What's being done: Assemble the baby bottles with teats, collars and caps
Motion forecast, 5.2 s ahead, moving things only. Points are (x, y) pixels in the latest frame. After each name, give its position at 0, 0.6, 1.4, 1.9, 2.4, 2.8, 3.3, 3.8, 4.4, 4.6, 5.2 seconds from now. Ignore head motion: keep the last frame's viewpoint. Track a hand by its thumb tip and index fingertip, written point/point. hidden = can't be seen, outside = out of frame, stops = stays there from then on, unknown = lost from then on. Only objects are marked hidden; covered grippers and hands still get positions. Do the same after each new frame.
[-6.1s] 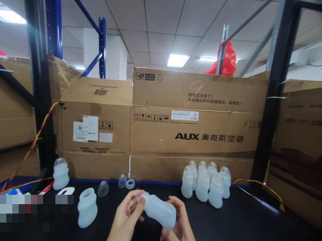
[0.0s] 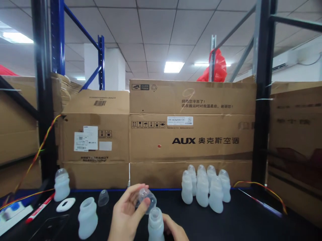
frosted baby bottle with teat: (156, 227) outside (184, 212) (197, 198) stops
clear dome bottle cap: (146, 200) (157, 218) (185, 193) (196, 184) stops
translucent collar ring: (131, 194) (131, 194) (131, 194) (144, 211) (163, 233) (162, 239) (157, 232) (157, 237) (164, 238) (166, 230) (160, 235)
clear silicone teat: (138, 201) (138, 201) (138, 201) (138, 201) (155, 211) (170, 220) (165, 228) (164, 231) (167, 233) (167, 225) (162, 229)
left hand: (148, 199)/(144, 187) (162, 222)/(161, 204) (150, 219)/(153, 203) (138, 208)/(141, 197) (165, 230)/(168, 221) outside/(165, 213) (163, 240)/(165, 218) outside/(167, 220) outside/(174, 225) (168, 234)/(171, 222) (162, 232)/(163, 232)
right hand: outside/(153, 221) outside/(153, 232) unknown

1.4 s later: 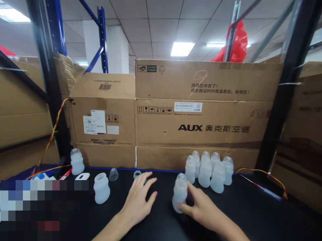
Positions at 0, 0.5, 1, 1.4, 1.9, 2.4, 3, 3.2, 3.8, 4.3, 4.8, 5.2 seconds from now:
frosted baby bottle with teat: (186, 189) (198, 179) stops
clear dome bottle cap: (188, 174) (199, 167) stops
translucent collar ring: (137, 174) (150, 187) (167, 204) (166, 208) (162, 203) (163, 206) (169, 207) (171, 202) (165, 205) (164, 205) (166, 203) (171, 200)
clear silicone teat: (144, 178) (144, 178) (159, 187) (172, 195) (168, 201) (167, 203) (170, 205) (170, 199) (165, 201) (164, 197) (165, 193) (172, 194)
left hand: (155, 192)/(157, 181) (144, 184)/(146, 175) (168, 202)/(171, 195) (168, 223)/(168, 189) (166, 210)/(168, 193) (165, 211)/(170, 195) (172, 215)/(177, 199) (172, 205)/(174, 196) (166, 203)/(167, 203) (164, 200)/(165, 202) (163, 197)/(163, 198) (154, 197)/(158, 195)

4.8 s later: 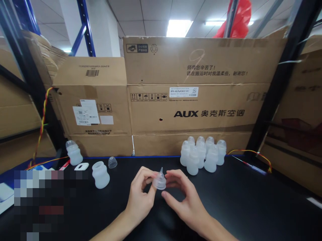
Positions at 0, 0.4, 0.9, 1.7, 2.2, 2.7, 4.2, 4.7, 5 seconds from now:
translucent collar ring: (159, 183) (165, 181) (163, 182) (165, 181) (166, 189) (164, 186) hidden (167, 180) (168, 185)
clear silicone teat: (161, 175) (167, 176) (165, 178) (167, 177) (166, 183) (167, 182) hidden (171, 184) (171, 185)
frosted baby bottle body: (101, 175) (101, 175) (110, 176) (153, 200) (157, 211) (156, 200) hidden (155, 184) (156, 188)
left hand: (158, 179)/(158, 180) (150, 179)/(153, 178) (121, 152)/(116, 162) (157, 193)/(158, 188) (174, 204)/(169, 192) (169, 200)/(160, 184) unknown
right hand: (164, 192)/(166, 174) (165, 186)/(169, 168) (164, 186)/(166, 171) (166, 186)/(168, 171) (167, 196)/(164, 175) (166, 197)/(161, 180) unknown

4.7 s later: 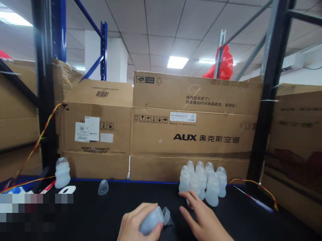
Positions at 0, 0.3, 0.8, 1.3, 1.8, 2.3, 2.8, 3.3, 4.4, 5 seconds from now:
translucent collar ring: (166, 216) (167, 224) (164, 230) (166, 227) (166, 231) (166, 234) (167, 233) (176, 207) (156, 226) (157, 230)
clear silicone teat: (171, 222) (171, 225) (171, 229) (173, 225) (173, 230) (175, 220) (177, 211) (178, 203) (156, 220) (158, 223)
frosted baby bottle body: (151, 222) (153, 227) (152, 233) (154, 231) (154, 234) (155, 237) (163, 229) (171, 222) outside outside
clear dome bottle cap: (103, 187) (103, 187) (103, 187) (103, 187) (103, 187) (103, 187) (103, 187) hidden (155, 215) (158, 222)
left hand: (158, 225)/(159, 208) (160, 235)/(163, 216) outside/(162, 219) outside/(165, 218) outside/(166, 220) outside/(166, 221) unknown
right hand: (181, 210)/(177, 197) (172, 239)/(168, 229) (171, 237)/(168, 233) (172, 229)/(172, 225) (172, 237)/(171, 228) (170, 228)/(173, 240) (166, 222)/(179, 240) (178, 204)/(175, 204) outside/(158, 208) outside/(160, 208)

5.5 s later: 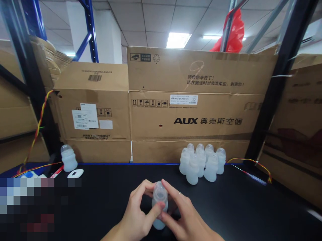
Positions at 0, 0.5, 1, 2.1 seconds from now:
translucent collar ring: (160, 195) (161, 198) (168, 174) (183, 161)
clear silicone teat: (160, 189) (161, 192) (169, 168) hidden
frosted baby bottle body: (159, 213) (160, 215) (167, 185) (181, 171)
clear dome bottle cap: (160, 189) (161, 192) (169, 169) (183, 158)
left hand: (163, 202)/(162, 194) (164, 204)/(159, 197) (161, 200)/(163, 183) (160, 210)/(165, 204)
right hand: (161, 216)/(162, 182) (162, 214)/(162, 184) (169, 184)/(169, 175) (174, 191)/(175, 175)

